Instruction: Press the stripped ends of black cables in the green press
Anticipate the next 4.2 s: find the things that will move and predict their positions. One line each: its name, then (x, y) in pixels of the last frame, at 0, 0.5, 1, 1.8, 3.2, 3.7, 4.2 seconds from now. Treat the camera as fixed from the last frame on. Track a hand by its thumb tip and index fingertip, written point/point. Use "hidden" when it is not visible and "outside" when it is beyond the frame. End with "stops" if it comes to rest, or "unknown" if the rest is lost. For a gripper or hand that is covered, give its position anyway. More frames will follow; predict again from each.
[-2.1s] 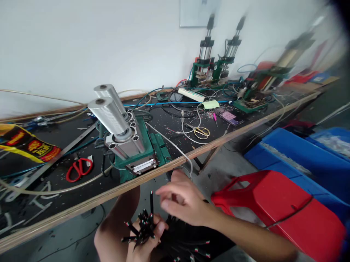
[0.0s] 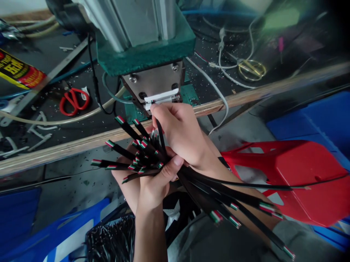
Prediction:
bundle of black cables with stripped ends: (175, 166) (173, 167) (170, 173) (164, 195) (180, 189) (185, 191) (192, 194)
left hand: (176, 156)/(165, 150) (178, 156)/(168, 151) (178, 160)/(174, 157) (167, 176)/(167, 181) unknown
right hand: (149, 107)/(160, 129) (151, 109)/(162, 130) (154, 113)/(158, 138) (184, 179)/(170, 192) (208, 165)/(186, 161) unknown

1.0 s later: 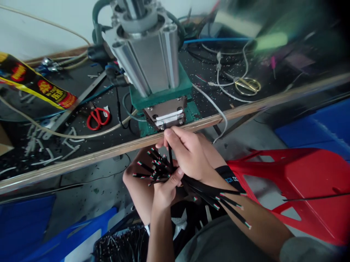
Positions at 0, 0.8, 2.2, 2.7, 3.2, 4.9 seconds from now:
bundle of black cables with stripped ends: (178, 178) (173, 196) (186, 193) (191, 195) (197, 196) (183, 170)
left hand: (184, 167)/(180, 165) (175, 181)/(175, 186) unknown
right hand: (164, 130)/(168, 149) (188, 180)/(178, 193) (208, 171)/(192, 168) unknown

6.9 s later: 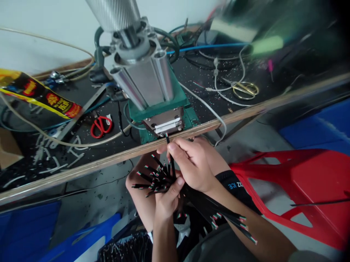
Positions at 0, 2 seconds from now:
right hand: (167, 145)/(169, 161) (160, 131)/(164, 151)

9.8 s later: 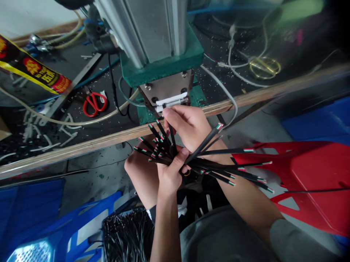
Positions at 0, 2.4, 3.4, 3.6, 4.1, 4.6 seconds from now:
bundle of black cables with stripped ends: (182, 162) (185, 180) (184, 170) stops
left hand: (188, 146)/(184, 153) (185, 163)/(181, 168) (187, 158)/(185, 163) (189, 159)/(191, 165) (188, 157)/(188, 163) (188, 156)/(185, 160)
right hand: (158, 107)/(168, 129) (200, 133)/(189, 164) (162, 110)/(172, 131) (163, 109)/(173, 131) (162, 106)/(171, 128) (164, 108)/(173, 128)

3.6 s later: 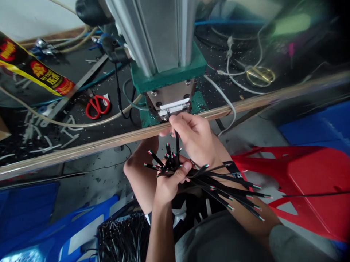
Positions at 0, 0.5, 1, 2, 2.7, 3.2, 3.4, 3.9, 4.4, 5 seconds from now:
bundle of black cables with stripped ends: (186, 173) (186, 171) (185, 172) (188, 178) (191, 177) (189, 177) (188, 178) (190, 175) (192, 175) (183, 166)
left hand: (190, 162)/(191, 168) (189, 159)/(189, 166) (189, 159)/(186, 163) (183, 164)/(184, 167) (191, 165)/(186, 169) (190, 165)/(186, 169) (191, 165)/(184, 170) (193, 162)/(179, 165) (193, 164)/(189, 171) (188, 155)/(185, 160)
right hand: (167, 113)/(176, 135) (165, 110)/(174, 131) (167, 112)/(176, 132) (184, 139)/(184, 157) (177, 165)/(180, 163) (175, 154)/(176, 161) (173, 153)/(171, 161) (178, 149)/(178, 155) (181, 124)/(184, 132) (165, 110)/(170, 131)

